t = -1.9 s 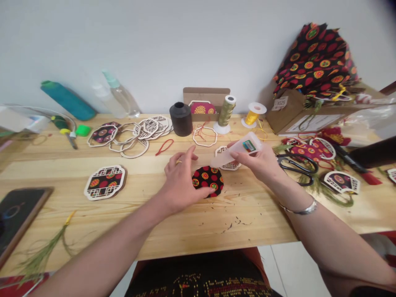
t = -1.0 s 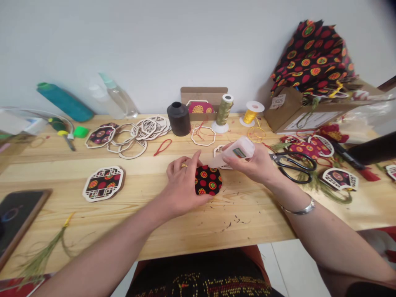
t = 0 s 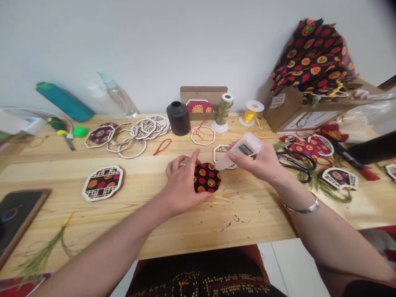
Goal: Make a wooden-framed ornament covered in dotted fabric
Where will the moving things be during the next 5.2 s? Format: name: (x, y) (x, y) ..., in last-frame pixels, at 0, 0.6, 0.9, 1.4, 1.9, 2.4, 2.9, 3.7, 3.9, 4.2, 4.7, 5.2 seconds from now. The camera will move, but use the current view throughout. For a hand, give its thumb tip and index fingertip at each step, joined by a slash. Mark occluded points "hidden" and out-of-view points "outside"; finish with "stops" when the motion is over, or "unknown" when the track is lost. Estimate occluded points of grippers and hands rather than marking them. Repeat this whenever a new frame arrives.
translucent white glue bottle: (239, 152) (240, 156) (238, 160) (241, 157) (239, 160) (241, 159) (276, 128) (240, 163) (237, 166) (235, 168) (239, 164) (294, 118)
left hand: (211, 191)/(201, 149) (211, 190)/(201, 149) (211, 190)/(201, 149) (211, 191)/(201, 150) (211, 191)/(201, 150) (211, 190)/(200, 150) (210, 191)/(200, 150) (198, 184)/(196, 148) (199, 187)/(198, 149) stops
right hand: (230, 155)/(233, 155) (231, 161)/(237, 162) (229, 167)/(231, 165) (232, 162)/(234, 161) (230, 169)/(231, 165) (231, 167)/(231, 163) (279, 124)/(270, 121) (231, 170)/(230, 163) (229, 176)/(228, 169) (226, 178)/(228, 174) (231, 175)/(231, 169) (298, 115)/(283, 114)

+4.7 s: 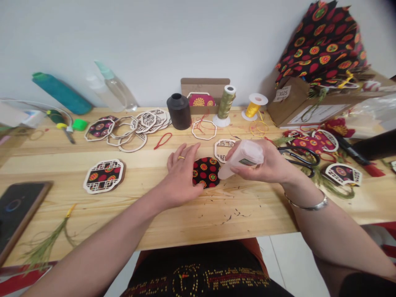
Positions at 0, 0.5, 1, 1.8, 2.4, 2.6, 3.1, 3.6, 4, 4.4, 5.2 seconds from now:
translucent white glue bottle: (241, 158) (300, 109) (249, 144) (226, 169) (262, 140) (242, 144) (218, 166) (217, 169) (218, 170) (244, 154) (276, 102)
left hand: (201, 182)/(201, 146) (200, 183)/(200, 146) (195, 174)/(192, 137) (196, 181)/(197, 145) (188, 163)/(187, 137) (183, 162)/(184, 135) (183, 164)/(185, 137) (194, 169)/(189, 140) (192, 171)/(189, 141) (192, 172)/(192, 141) (188, 162)/(186, 139)
right hand: (232, 168)/(232, 163) (306, 105)/(288, 105) (243, 149)/(239, 140) (219, 182)/(217, 173) (275, 133)/(253, 131) (249, 141)/(238, 137) (212, 177)/(210, 164) (211, 181)/(208, 167) (211, 184)/(209, 169) (255, 155)/(234, 149) (286, 117)/(280, 88)

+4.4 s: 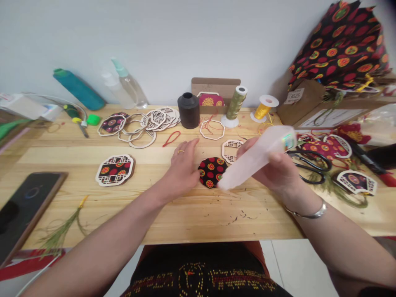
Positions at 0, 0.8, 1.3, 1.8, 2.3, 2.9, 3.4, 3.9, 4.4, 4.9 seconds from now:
translucent white glue bottle: (257, 155) (289, 105) (271, 114) (262, 114) stops
octagonal wooden lattice frame: (233, 151) (233, 151) (233, 151) (233, 151) (233, 151) (236, 151) (229, 150) (212, 167) stops
left hand: (200, 170)/(200, 140) (195, 161)/(195, 138) (196, 162)/(197, 140) (195, 161)/(197, 140) (195, 161)/(199, 140) (195, 161)/(197, 140) (192, 155)/(195, 138) stops
right hand: (269, 156)/(245, 150) (302, 120)/(296, 89) (261, 126)/(253, 121) (257, 131)/(247, 122) (256, 131)/(252, 121) (233, 164)/(228, 139) (229, 164)/(226, 135) (216, 181)/(207, 151) (217, 182)/(207, 154) (216, 183)/(208, 154)

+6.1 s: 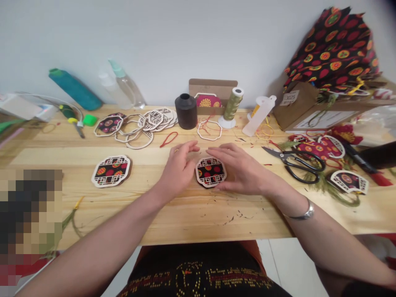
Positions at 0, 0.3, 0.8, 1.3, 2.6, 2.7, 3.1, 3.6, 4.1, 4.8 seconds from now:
left hand: (192, 159)/(196, 142) (213, 172)/(203, 142) (214, 186)/(210, 147) (214, 184)/(211, 147) (200, 174)/(206, 146) (200, 176)/(206, 148) (201, 177)/(206, 149) (201, 177)/(206, 148) (205, 179)/(207, 149) (205, 179)/(208, 150)
right hand: (214, 187)/(206, 152) (239, 151)/(224, 140) (239, 155)/(223, 143) (238, 155)/(222, 143) (219, 183)/(210, 155) stops

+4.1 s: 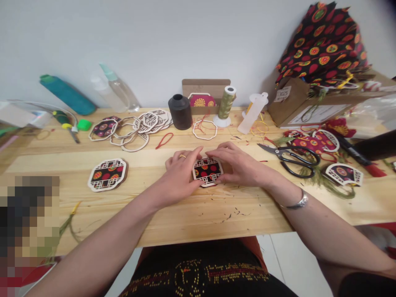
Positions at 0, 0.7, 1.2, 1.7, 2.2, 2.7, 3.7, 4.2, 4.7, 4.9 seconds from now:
left hand: (201, 179)/(202, 149) (202, 179)/(203, 149) (202, 178)/(203, 149) (207, 189)/(204, 148) (205, 184)/(203, 149) (206, 184)/(202, 149) (206, 182)/(204, 149) stops

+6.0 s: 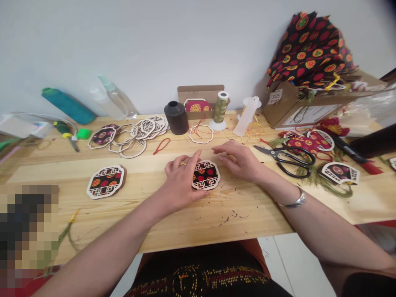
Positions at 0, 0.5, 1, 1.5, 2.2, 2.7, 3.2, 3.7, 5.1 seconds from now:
black dotted fabric piece: (205, 175) (206, 173) (207, 168) (210, 152) (204, 157) (215, 176) (212, 175) (210, 175) (208, 175)
octagonal wooden lattice frame: (205, 175) (206, 173) (207, 168) (210, 152) (204, 159) (215, 176) (212, 175) (210, 175) (208, 175)
left hand: (208, 189)/(202, 151) (206, 187)/(201, 146) (204, 181)/(202, 144) (202, 166)/(195, 148) (204, 166)/(209, 160) (204, 176)/(214, 167) (201, 168)/(207, 165) (195, 169)/(197, 159) (195, 163)/(191, 150)
right hand: (221, 156)/(210, 151) (217, 156)/(210, 151) (213, 161)/(217, 166) (222, 151)/(221, 154) (210, 175)/(206, 173) (221, 152)/(220, 162) (218, 161)/(220, 166) (216, 162)/(221, 170) (221, 151)/(221, 156)

